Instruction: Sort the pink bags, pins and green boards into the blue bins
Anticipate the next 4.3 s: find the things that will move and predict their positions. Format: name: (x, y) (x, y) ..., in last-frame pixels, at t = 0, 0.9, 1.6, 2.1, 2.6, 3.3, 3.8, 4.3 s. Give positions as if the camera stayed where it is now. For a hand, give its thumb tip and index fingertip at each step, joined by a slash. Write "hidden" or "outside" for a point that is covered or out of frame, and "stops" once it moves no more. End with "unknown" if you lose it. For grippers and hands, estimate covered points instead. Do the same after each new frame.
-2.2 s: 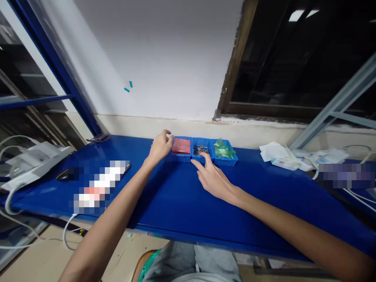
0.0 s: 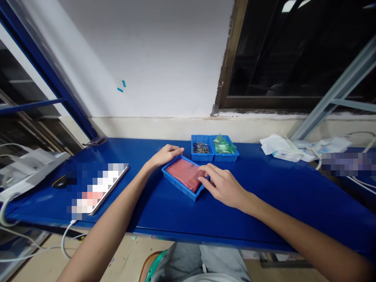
blue plastic bin: (185, 178) (187, 167) (192, 165) (201, 159) (199, 162) (190, 164) (173, 165) (171, 151)
stack of pink bags: (186, 173) (190, 166) (198, 168) (204, 174) (206, 179) (203, 179) (206, 164) (202, 175)
left hand: (185, 148)/(180, 158) (181, 140)/(187, 138) (195, 153)/(203, 147) (207, 162)/(213, 149) (204, 159)/(208, 150) (192, 150)/(196, 146) (171, 143)/(176, 144) (160, 139)/(158, 135)
right hand: (201, 178)/(198, 173) (202, 176)/(198, 156) (202, 178)/(205, 152) (204, 177)/(201, 158) (207, 182)/(209, 171) (206, 182)/(208, 173) (213, 171)/(216, 159) (207, 168)/(210, 171)

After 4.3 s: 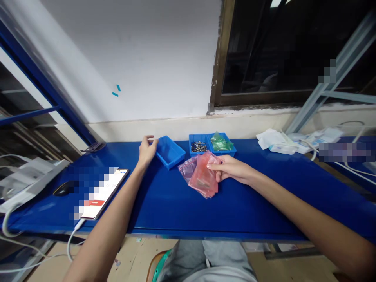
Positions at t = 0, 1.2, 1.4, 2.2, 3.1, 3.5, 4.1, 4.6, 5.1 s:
blue plastic bin: (169, 152) (169, 152) (169, 152) (169, 152) (169, 152) (169, 152) (177, 145) (179, 146) (180, 148)
stack of pink bags: (201, 173) (206, 176) (206, 175) (211, 171) (211, 171) (208, 172) (214, 173) stops
left hand: (158, 141)/(156, 137) (204, 169)/(203, 157) (206, 163)/(204, 160) (215, 186)/(213, 159) (203, 186)/(209, 161) (207, 182)/(211, 160) (178, 153)/(183, 152) (182, 156)/(188, 155) (191, 155)/(195, 153)
right hand: (205, 166)/(208, 169) (209, 164)/(213, 167) (216, 163)/(223, 164) (222, 174)/(214, 156) (221, 182)/(215, 163) (216, 181)/(210, 161) (224, 154)/(220, 152) (223, 156)/(220, 153) (218, 162)/(216, 158)

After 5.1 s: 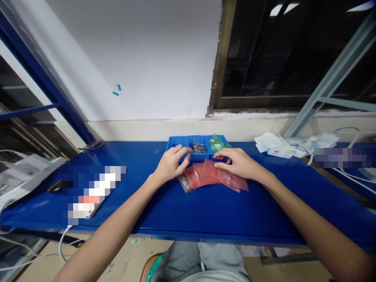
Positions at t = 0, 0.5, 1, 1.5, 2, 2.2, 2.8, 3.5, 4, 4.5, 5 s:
stack of pink bags: (210, 175) (207, 173) (203, 175) (200, 174) (201, 174) (200, 173) (199, 173) (208, 174) (211, 175) (208, 178) (208, 181)
left hand: (189, 156)/(192, 154) (202, 188)/(204, 161) (201, 192)/(201, 159) (203, 180)/(204, 157) (201, 181)/(206, 157) (200, 183)/(203, 159) (193, 186)/(188, 160) (192, 198)/(192, 174) (196, 194)/(206, 177) (209, 204)/(206, 187) (199, 188)/(203, 180)
right hand: (216, 163)/(213, 159) (210, 182)/(203, 165) (209, 178)/(203, 167) (208, 175)/(201, 169) (208, 178)/(201, 171) (207, 175)/(203, 172) (208, 172)/(202, 165) (227, 183)/(225, 174) (236, 190)/(231, 171) (224, 212)/(219, 176) (223, 198)/(214, 183)

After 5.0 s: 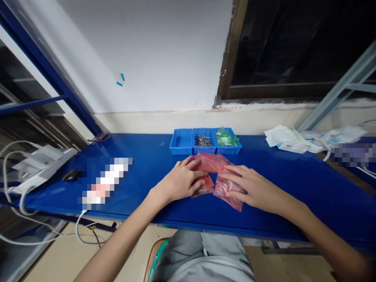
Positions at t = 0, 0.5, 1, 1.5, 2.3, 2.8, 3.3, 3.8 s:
left hand: (204, 182)/(208, 174) (208, 182)/(209, 168) (198, 146)/(199, 144) (194, 146)/(197, 138) (194, 148)/(197, 146) stops
right hand: (228, 193)/(219, 177) (228, 172)/(218, 167) (231, 144)/(224, 145) (228, 151)/(216, 148) (224, 151)/(215, 147) (221, 149)/(216, 147) stops

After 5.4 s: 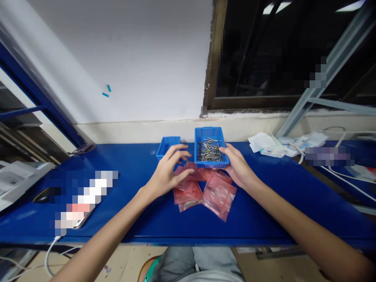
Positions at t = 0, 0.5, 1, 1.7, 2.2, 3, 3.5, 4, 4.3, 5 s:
blue plastic bin: (210, 147) (214, 161) (209, 162) (201, 160) (200, 163) (195, 168) (203, 159) (203, 143) (190, 137) (190, 148)
pile of metal pins: (209, 151) (216, 170) (207, 172) (201, 180) (202, 180) (203, 184) stops
left hand: (193, 169)/(193, 158) (192, 201)/(196, 186) (196, 199)/(198, 183) (208, 186)/(201, 173) (207, 187)/(202, 175) (209, 189)/(204, 180) (213, 190)/(206, 171) (194, 167)/(196, 148) (182, 153)/(180, 134) (184, 155)/(187, 150)
right hand: (220, 147)/(217, 143) (222, 163)/(226, 149) (215, 168)/(220, 147) (209, 172)/(208, 152) (213, 175)/(209, 156) (213, 181)/(209, 163) (219, 172)/(219, 153) (221, 153)/(226, 135) (202, 134)/(202, 133) (213, 139)/(212, 137)

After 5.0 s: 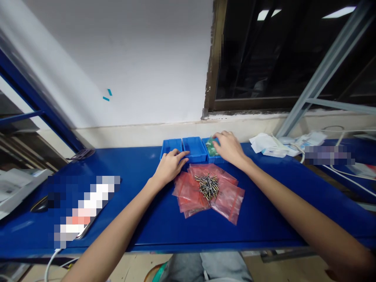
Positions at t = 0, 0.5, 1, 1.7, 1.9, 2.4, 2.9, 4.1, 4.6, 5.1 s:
blue plastic bin: (214, 150) (214, 150) (214, 150) (220, 152) (221, 152) (227, 147) (213, 145) (224, 157) hidden hidden
bagged green boards: (211, 146) (211, 146) (211, 146) (216, 147) (216, 146) (225, 142) (209, 142) (213, 151) (175, 142) (186, 182)
bagged green boards: hidden hidden hidden hidden hidden hidden hidden (210, 161) (211, 150) (211, 153)
left hand: (187, 159)/(189, 153) (186, 156)/(188, 158) (189, 162)/(190, 158) (189, 162)/(191, 159) (189, 160)/(191, 158) (191, 160)/(191, 155) (206, 155)/(189, 134) (198, 157)/(201, 154) (174, 140)/(170, 131) (183, 177)/(181, 163)
right hand: (215, 142)/(214, 139) (225, 147)/(223, 151) (225, 147)/(222, 148) (224, 148)/(222, 145) (226, 148)/(223, 143) (235, 144)/(231, 141) (224, 147)/(219, 137) (216, 145)/(220, 135) stops

